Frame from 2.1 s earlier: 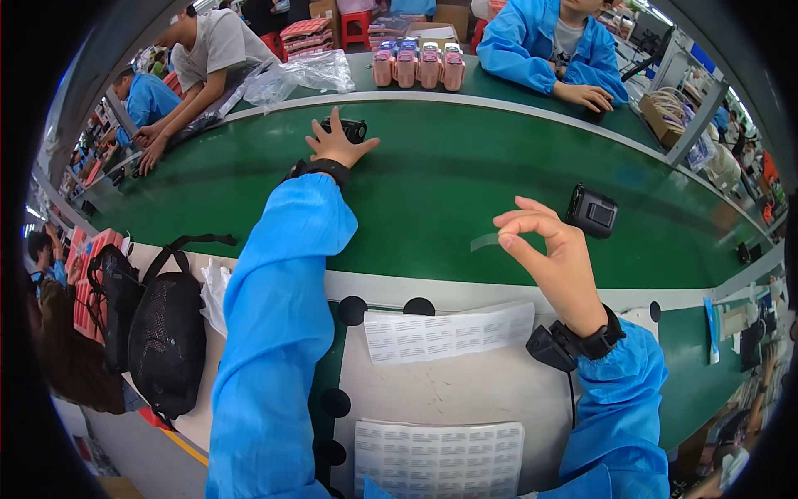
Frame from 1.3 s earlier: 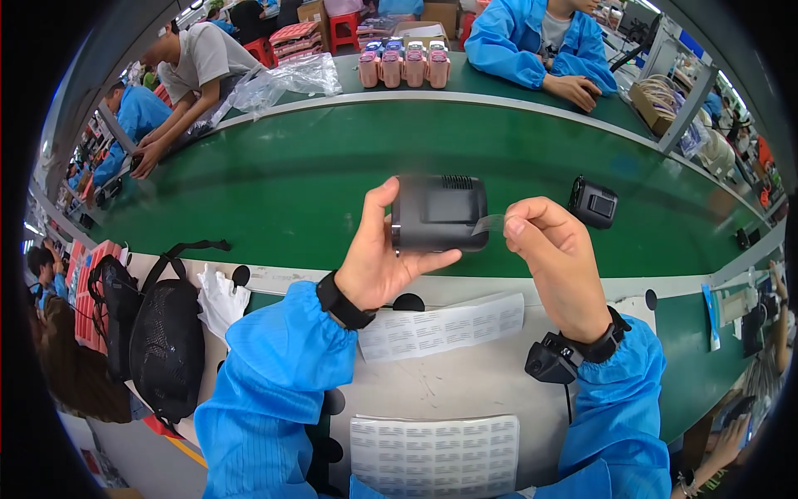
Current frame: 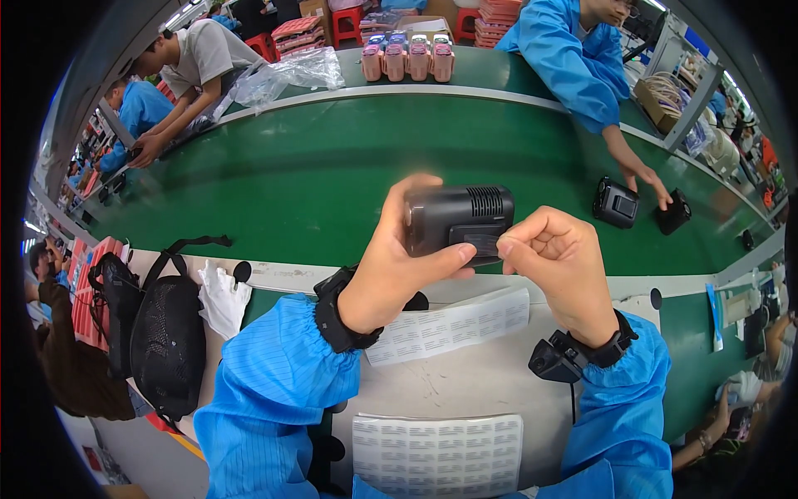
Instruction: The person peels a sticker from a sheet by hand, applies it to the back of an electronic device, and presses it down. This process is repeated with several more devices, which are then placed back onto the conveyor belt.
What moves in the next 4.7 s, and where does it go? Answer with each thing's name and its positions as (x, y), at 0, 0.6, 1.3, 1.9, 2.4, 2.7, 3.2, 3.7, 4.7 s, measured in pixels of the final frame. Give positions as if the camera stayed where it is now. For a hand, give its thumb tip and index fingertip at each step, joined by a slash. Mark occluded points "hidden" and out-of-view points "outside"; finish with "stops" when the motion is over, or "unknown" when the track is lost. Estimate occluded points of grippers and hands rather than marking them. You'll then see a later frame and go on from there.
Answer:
black electronic device: (459, 225) (459, 222) (476, 234) (468, 221) (563, 183) (609, 196) stops
narrow white sticker sheet: (449, 329) (449, 329) (449, 329) (449, 329) (441, 330) (417, 259) (410, 274) (404, 264) (410, 244)
small clear sticker: (480, 243) (478, 246) (485, 253) (478, 225) hidden hidden hidden hidden hidden
left hand: (469, 253)/(439, 181) (465, 249)/(436, 184) (452, 233)/(447, 192) (447, 212)/(443, 192) (438, 330)/(445, 300) (420, 271)/(415, 247) (418, 287)/(409, 266) (415, 277)/(404, 251) (415, 257)/(406, 240)
right hand: (504, 246)/(507, 244) (498, 247)/(505, 246) (475, 247)/(501, 183) (497, 213)/(493, 173) (579, 178)/(597, 160) (477, 239)/(478, 189) (463, 260)/(455, 238) (464, 264)/(456, 246) (468, 248)/(462, 229)

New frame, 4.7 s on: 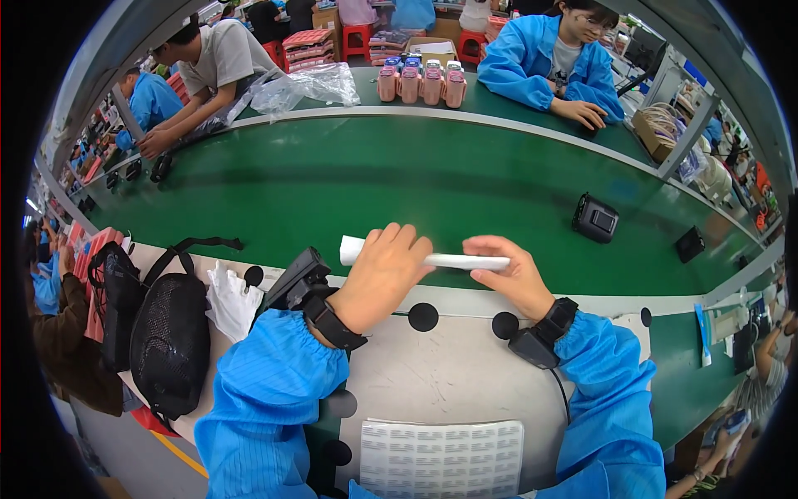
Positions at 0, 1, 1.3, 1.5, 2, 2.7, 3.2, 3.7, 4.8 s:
narrow white sticker sheet: (426, 259) (423, 280) (424, 281) (427, 275) (447, 276) (452, 313) (450, 310) (452, 306) (452, 304)
left hand: (426, 272)/(420, 256) (409, 284)/(404, 266) (397, 281)/(390, 275) (399, 277)/(390, 270) (421, 277)/(419, 273) (443, 307)/(436, 292) (439, 302)/(432, 294) stops
right hand: (476, 266)/(470, 248) (468, 279)/(464, 270) (469, 279)/(466, 276) (471, 270)/(466, 265) (492, 248)/(500, 226) (456, 305)/(460, 294) (455, 301)/(461, 292) (458, 296)/(468, 290) (461, 294)/(468, 287)

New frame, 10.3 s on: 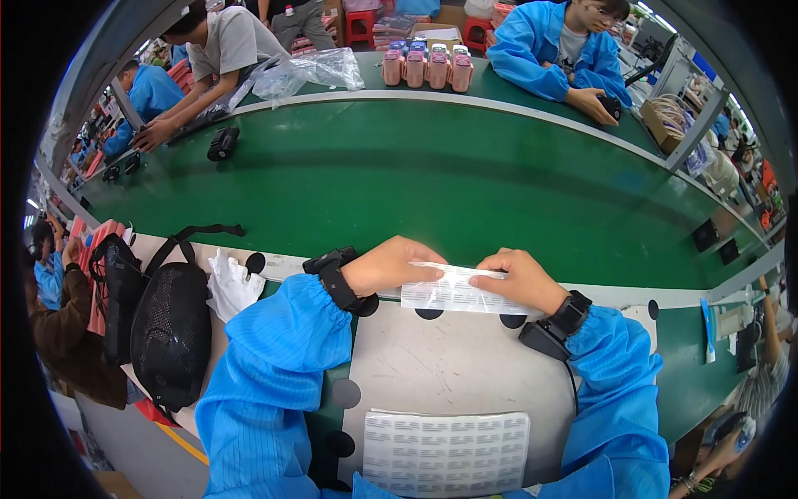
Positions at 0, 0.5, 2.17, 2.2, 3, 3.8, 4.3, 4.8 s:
narrow white sticker sheet: (468, 289) (468, 287) (467, 281) (467, 281) (475, 279) (483, 288) (482, 286) (472, 288)
small clear sticker: hidden hidden hidden hidden (469, 220) (478, 209) (476, 215) (472, 237)
left hand: (442, 276)/(445, 268) (441, 274)/(444, 270) (445, 265)/(443, 267) (445, 265)/(443, 268) (441, 267)/(441, 262) (445, 267)/(448, 267) (437, 269)/(431, 274) (430, 278)/(426, 272)
right hand: (472, 282)/(476, 278) (474, 278)/(478, 272) (484, 259)/(484, 254) (483, 260)/(483, 255) (477, 273)/(479, 228) (483, 274)/(486, 223) (471, 273)/(480, 227) (490, 243)/(486, 241)

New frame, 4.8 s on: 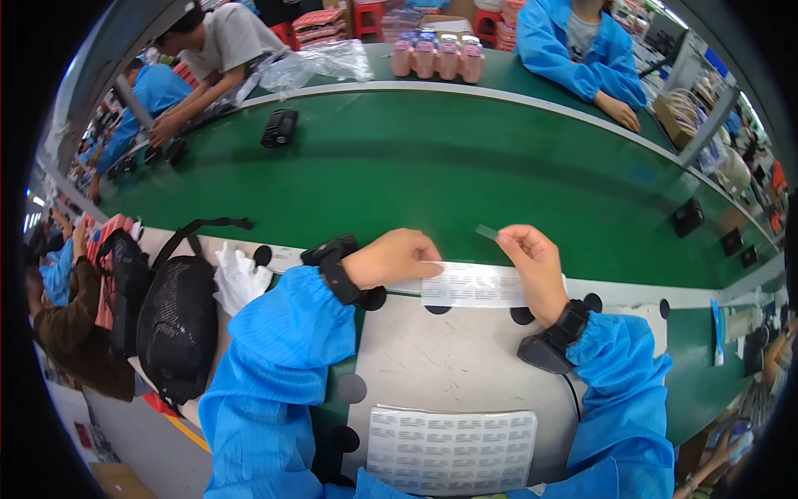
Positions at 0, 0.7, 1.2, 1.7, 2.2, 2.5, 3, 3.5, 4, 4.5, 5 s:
black electronic device: (279, 127) (279, 127) (302, 115) (448, 167) (539, 205) (563, 207) (543, 209) (537, 209) (524, 213) (517, 221) (514, 227)
narrow white sticker sheet: (486, 286) (496, 300) stops
small clear sticker: (487, 232) (494, 244) (473, 260) (504, 234) (510, 231) (506, 241) stops
left hand: (443, 272)/(439, 266) (424, 201)/(415, 171) (311, 129)/(286, 113) (391, 141)/(422, 148) (455, 192)/(467, 183) (490, 239)/(472, 189) (491, 247)/(471, 190) (492, 249)/(474, 192) (496, 252)/(473, 193) (493, 252)/(475, 197) (487, 250)/(474, 195)
right hand: (505, 239)/(501, 236) (508, 244)/(505, 243) (489, 260)/(487, 257) (520, 234)/(518, 231) (531, 232)/(529, 229) (523, 243)/(525, 238) (520, 246)/(523, 242) (520, 246)/(527, 247) (521, 245)/(530, 246) (529, 227)/(550, 187) (528, 230)/(533, 190)

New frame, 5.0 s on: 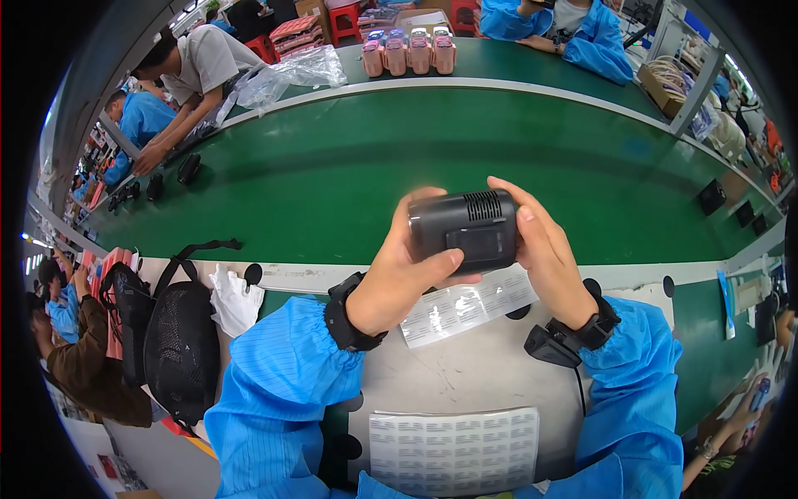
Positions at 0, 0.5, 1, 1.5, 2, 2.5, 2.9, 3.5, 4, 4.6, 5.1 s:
black electronic device: (463, 231) (465, 229) (494, 199) (590, 168) stops
narrow white sticker sheet: (473, 307) (473, 307) (473, 307) (488, 304) (482, 265) (504, 243) (507, 242) (509, 258) (505, 286) (499, 282) (499, 282)
small clear sticker: (480, 245) (481, 243) (500, 207) hidden hidden hidden hidden hidden hidden hidden hidden
small clear sticker: hidden hidden hidden hidden hidden hidden hidden (481, 191) (475, 211) (490, 224) (490, 225)
left hand: (457, 251)/(441, 192) (461, 261)/(445, 193) (464, 258)/(449, 204) (447, 325)/(447, 283) (443, 274)/(444, 250) (454, 240)/(455, 225) (459, 240)/(460, 224) (467, 251)/(473, 244) (463, 277)/(453, 276) (452, 276)/(447, 252) (446, 216)/(441, 218)
right hand: (500, 224)/(505, 178) (494, 231)/(492, 179) (514, 204)/(511, 167) (570, 166)/(606, 148) (494, 269)/(483, 237) (500, 225)/(502, 212) (494, 232)/(496, 224) (489, 250)/(490, 194) (483, 254)/(482, 218) (504, 227)/(502, 225) (503, 227)/(500, 224)

